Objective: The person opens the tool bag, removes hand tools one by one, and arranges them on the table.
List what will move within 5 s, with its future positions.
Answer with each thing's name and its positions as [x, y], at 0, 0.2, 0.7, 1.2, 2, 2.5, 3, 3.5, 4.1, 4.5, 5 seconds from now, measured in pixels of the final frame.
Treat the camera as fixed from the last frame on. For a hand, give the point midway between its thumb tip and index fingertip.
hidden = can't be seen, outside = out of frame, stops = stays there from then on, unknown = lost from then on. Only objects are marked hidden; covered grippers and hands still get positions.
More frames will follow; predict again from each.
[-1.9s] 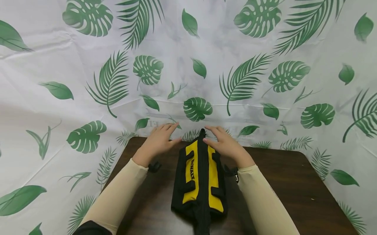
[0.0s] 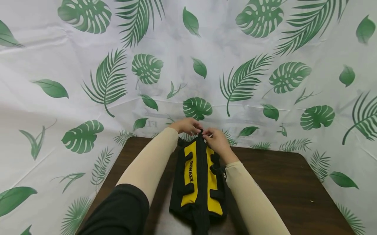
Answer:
left hand: [204, 131] [202, 131] [203, 131] [203, 132] [202, 129] [202, 130] [205, 137] [201, 161] [187, 162] [185, 159] [181, 155]
right hand: [204, 136] [204, 136] [205, 147] [207, 164] [207, 223] [202, 215] [203, 204] [207, 187] [224, 171] [224, 168] [230, 165]

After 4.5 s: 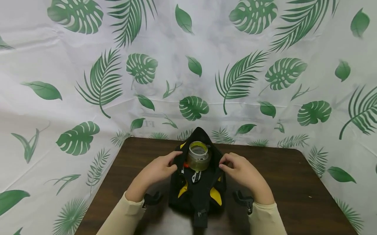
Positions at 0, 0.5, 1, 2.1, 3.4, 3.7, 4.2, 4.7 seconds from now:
left hand: [182, 159] [178, 154] [170, 151] [178, 152] stops
right hand: [221, 166] [227, 163] [235, 160] [225, 158] [195, 145] [194, 147] [194, 152] [195, 151]

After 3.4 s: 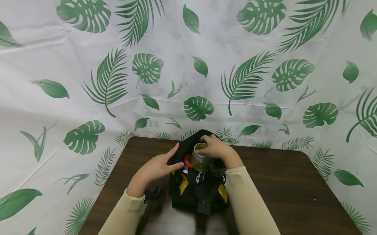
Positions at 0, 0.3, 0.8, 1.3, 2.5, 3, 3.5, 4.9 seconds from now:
white tape roll with yellow core: [201, 149] [200, 150] [199, 152] [197, 152] [207, 150] [238, 142] [257, 144] [253, 157]
right hand: [200, 146] [198, 148] [198, 152] [199, 152] [206, 148] [238, 140] [258, 141] [256, 157]

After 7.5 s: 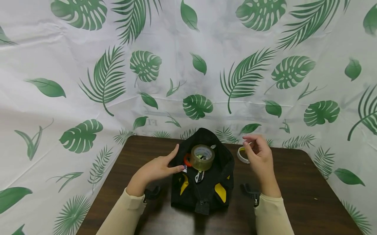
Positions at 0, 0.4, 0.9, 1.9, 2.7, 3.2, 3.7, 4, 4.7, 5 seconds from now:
clear packing tape roll: [202, 157] [202, 157] [202, 157] [200, 157] [198, 158] [198, 156] [207, 148] [218, 146] [254, 144] [270, 146]
right hand: [245, 140] [224, 142] [200, 146] [199, 151] [200, 154] [198, 152] [207, 142] [219, 140] [257, 139] [273, 141]

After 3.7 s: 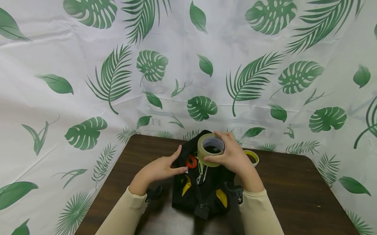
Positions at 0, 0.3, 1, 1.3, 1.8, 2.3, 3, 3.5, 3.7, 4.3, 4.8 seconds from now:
clear packing tape roll: [211, 149] [223, 148] [259, 148] [275, 150] [279, 161] [275, 167] [274, 164] [274, 162] stops
right hand: [211, 144] [224, 142] [261, 143] [278, 146] [283, 156] [280, 161] [278, 165] [283, 163] [285, 162] [288, 160] [265, 152]

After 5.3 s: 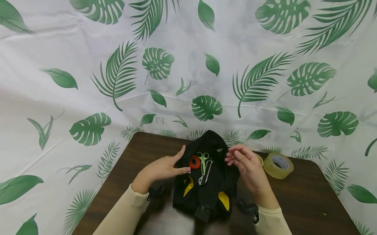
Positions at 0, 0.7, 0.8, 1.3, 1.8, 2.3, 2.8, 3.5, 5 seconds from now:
small orange tape roll: [194, 162] [194, 162] [194, 162] [194, 162] [195, 163] [197, 166] [196, 161] [238, 155] [304, 177]
right hand: [234, 151] [203, 149] [200, 150] [198, 154] [195, 160] [197, 165] [197, 161] [242, 151] [309, 175]

